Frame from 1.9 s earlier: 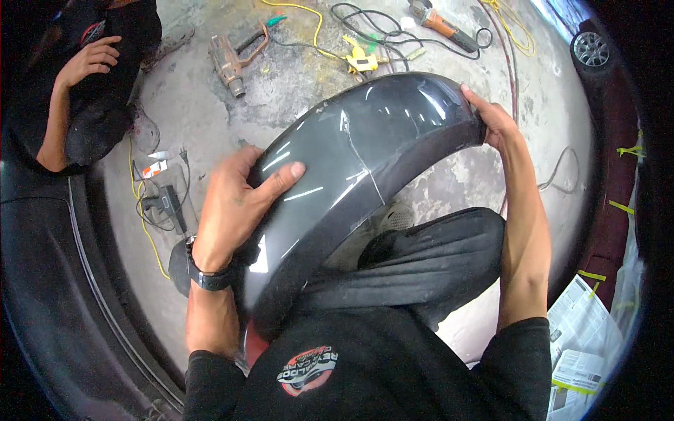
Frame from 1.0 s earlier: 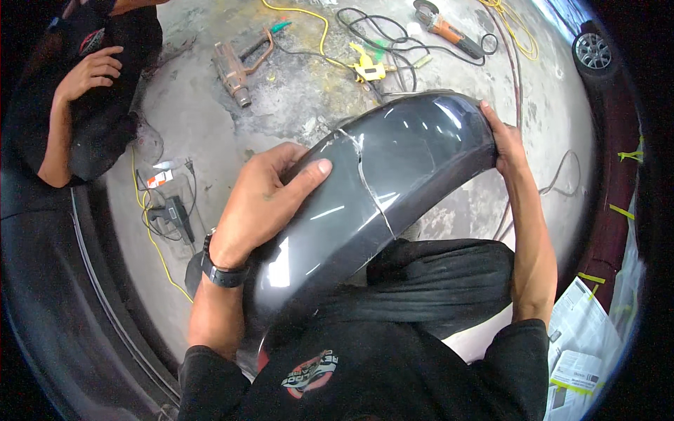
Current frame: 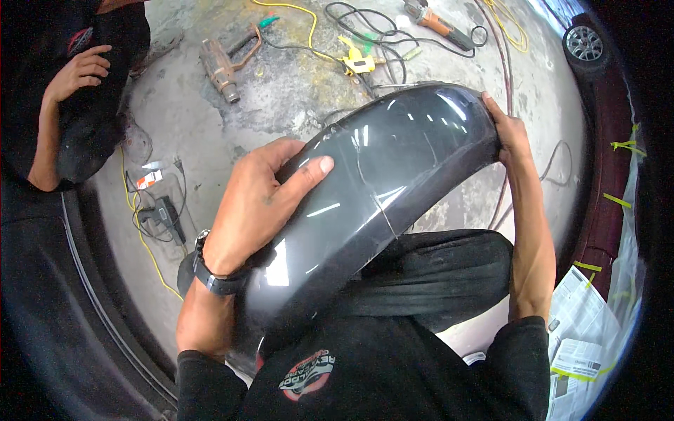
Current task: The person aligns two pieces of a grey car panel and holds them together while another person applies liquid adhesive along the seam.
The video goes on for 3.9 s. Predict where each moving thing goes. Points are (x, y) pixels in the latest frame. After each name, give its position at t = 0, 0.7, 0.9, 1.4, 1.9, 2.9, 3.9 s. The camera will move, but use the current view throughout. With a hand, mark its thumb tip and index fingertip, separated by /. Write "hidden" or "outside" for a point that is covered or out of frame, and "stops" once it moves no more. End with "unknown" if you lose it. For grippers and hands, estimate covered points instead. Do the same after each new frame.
small grey car panel piece: (428, 143) (416, 136) stops
left hand: (326, 162)/(312, 165) (305, 108)/(319, 127) (312, 103)/(325, 117) (304, 119)/(300, 131) (323, 140)/(322, 156) (324, 111)/(333, 121) (331, 115)/(334, 126)

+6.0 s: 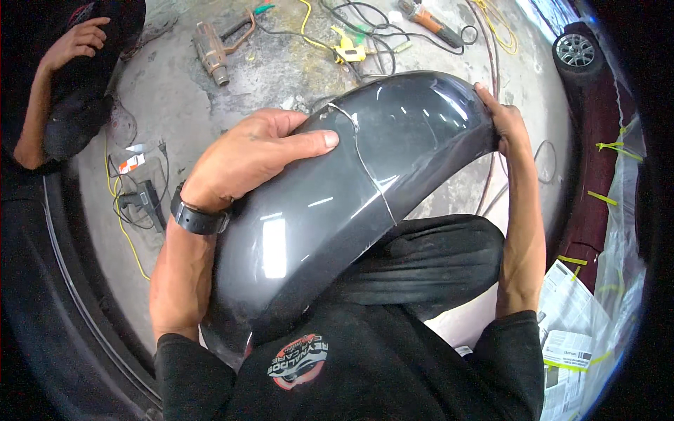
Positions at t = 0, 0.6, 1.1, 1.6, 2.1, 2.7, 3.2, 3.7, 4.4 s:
small grey car panel piece: (421, 133) (424, 132) (420, 133) (410, 132) (401, 124) (391, 119) (378, 116) (382, 115) (407, 130)
left hand: (334, 140)/(331, 149) (319, 128)/(322, 144) (295, 119)/(282, 133) (307, 152)/(298, 161) (308, 152)/(302, 143) (303, 151)/(295, 147) (333, 173)/(299, 149) (322, 171)/(297, 142) (343, 164)/(307, 152)
right hand: (477, 83)/(476, 107) (472, 85)/(475, 112) (469, 87)/(471, 112) (457, 88)/(464, 105) (462, 82)/(469, 95) (452, 86)/(461, 110) (439, 83)/(447, 100) (435, 78)/(436, 96) (463, 81)/(461, 103)

